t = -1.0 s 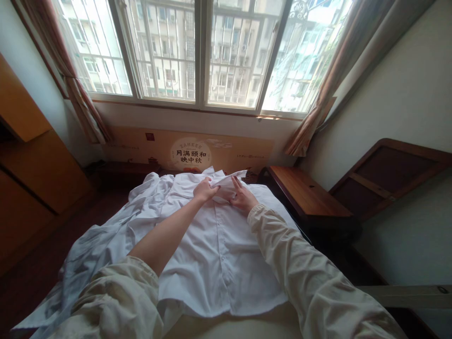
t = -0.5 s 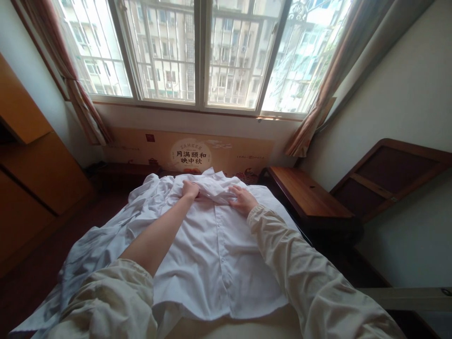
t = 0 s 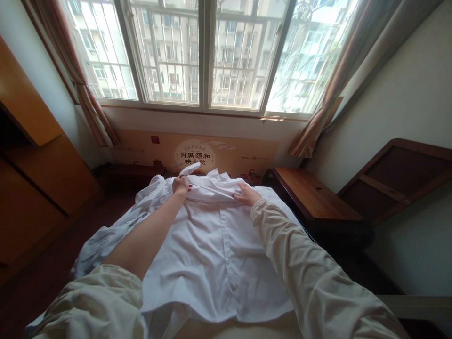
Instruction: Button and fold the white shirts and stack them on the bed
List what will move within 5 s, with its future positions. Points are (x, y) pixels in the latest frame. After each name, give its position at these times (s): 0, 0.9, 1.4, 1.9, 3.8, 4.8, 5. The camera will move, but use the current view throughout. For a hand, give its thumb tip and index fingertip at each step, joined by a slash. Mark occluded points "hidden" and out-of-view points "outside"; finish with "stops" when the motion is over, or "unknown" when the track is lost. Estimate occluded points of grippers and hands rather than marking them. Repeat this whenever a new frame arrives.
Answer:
left hand: (185, 176)/(188, 176) (178, 187)/(177, 185) (176, 186)/(176, 185) (180, 182)/(179, 182) (177, 185)/(175, 184) (186, 184)/(180, 184) (182, 182)/(178, 183)
right hand: (234, 196)/(234, 186) (240, 184)/(237, 181) (244, 178)/(244, 178) (249, 169)/(250, 169) (244, 176)/(248, 179) (257, 185)/(262, 182) (260, 191)/(261, 187)

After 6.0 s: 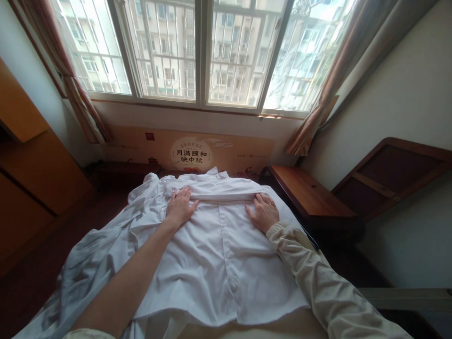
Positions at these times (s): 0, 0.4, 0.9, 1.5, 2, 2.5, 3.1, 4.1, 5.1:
left hand: (198, 202)/(196, 191) (198, 202)/(196, 191) (196, 201)/(193, 189) (193, 196)/(190, 190) (180, 192)/(172, 188) (178, 188)/(176, 189) (178, 192)/(174, 198) (190, 197)/(192, 188) (186, 197)/(182, 189)
right hand: (247, 206)/(250, 197) (243, 209)/(240, 201) (245, 200)/(252, 198) (258, 195)/(262, 197) (263, 195)/(262, 192) (269, 192)/(267, 188) (270, 196)/(271, 196) (250, 198)/(248, 191) (266, 199)/(262, 198)

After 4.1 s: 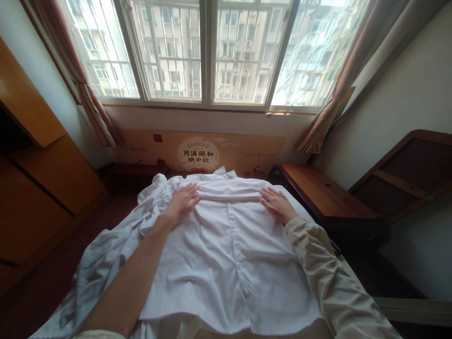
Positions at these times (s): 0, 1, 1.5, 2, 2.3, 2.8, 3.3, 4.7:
left hand: (199, 197)/(200, 188) (194, 197)/(190, 190) (194, 197)/(190, 190) (194, 197)/(190, 190) (195, 197)/(190, 189) (248, 182)/(242, 176) (250, 165)/(249, 172) (200, 187)/(195, 183)
right hand: (261, 199)/(258, 191) (278, 200)/(273, 199) (279, 196)/(276, 199) (266, 185)/(270, 187) (268, 187)/(269, 177) (265, 192)/(263, 187) (265, 189)/(265, 190) (262, 194)/(268, 189)

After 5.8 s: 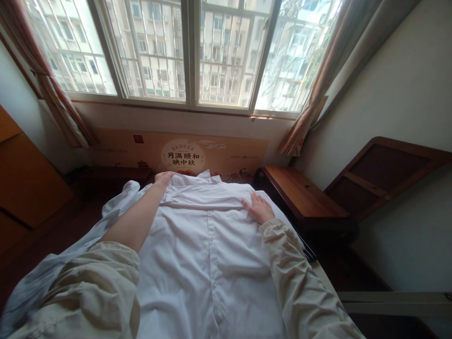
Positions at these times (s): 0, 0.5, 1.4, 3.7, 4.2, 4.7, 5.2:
white button-up shirt: (209, 245) (208, 246) (208, 254) (203, 259) (204, 258) (202, 258) (213, 258)
right hand: (243, 200)/(251, 194) (243, 200)/(251, 194) (241, 218)/(245, 201) unknown

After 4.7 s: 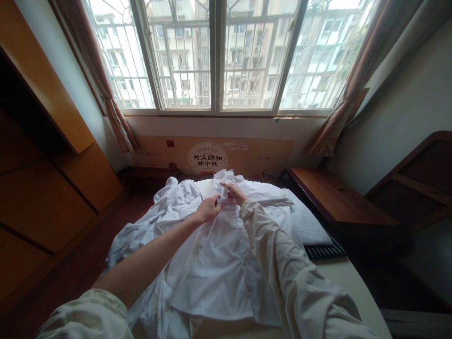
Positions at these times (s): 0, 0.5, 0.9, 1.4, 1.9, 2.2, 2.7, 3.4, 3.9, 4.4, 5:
white button-up shirt: (233, 240) (242, 241) (248, 244) (250, 244) (247, 241) (244, 241) (246, 241) (248, 248) (252, 250) stops
left hand: (222, 205)/(223, 201) (232, 240)/(225, 244) (243, 248)/(235, 253) (246, 287)/(253, 257) (233, 258)/(232, 230) (237, 279)/(240, 240) (238, 302)/(244, 249) (219, 219)/(217, 223) (222, 213)/(217, 216) stops

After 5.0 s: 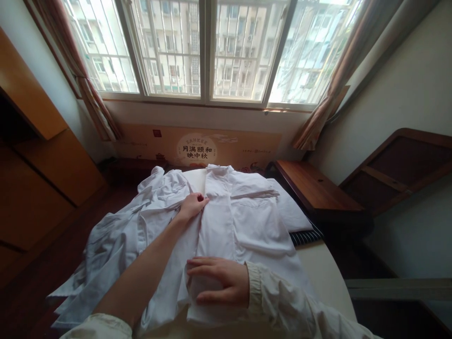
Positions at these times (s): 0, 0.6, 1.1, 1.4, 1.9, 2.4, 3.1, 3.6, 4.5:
white button-up shirt: (239, 234) (241, 233) (242, 249) (242, 253) (241, 253) (235, 246) (231, 236) stops
left hand: (209, 199)/(204, 204) (214, 209)/(205, 211) (214, 226)/(206, 223) (207, 246)/(198, 246) (207, 228)/(196, 233) (206, 181)/(206, 177) (207, 180)/(208, 180) (204, 177)/(206, 179) (214, 177)/(210, 171)
right hand: (199, 311)/(185, 273) (264, 207)/(274, 201) (276, 223)/(278, 212) (278, 239)/(283, 227) (275, 230)/(284, 231) (227, 186)/(228, 182) (225, 192)/(223, 183) (226, 191)/(224, 181) (224, 191)/(222, 179)

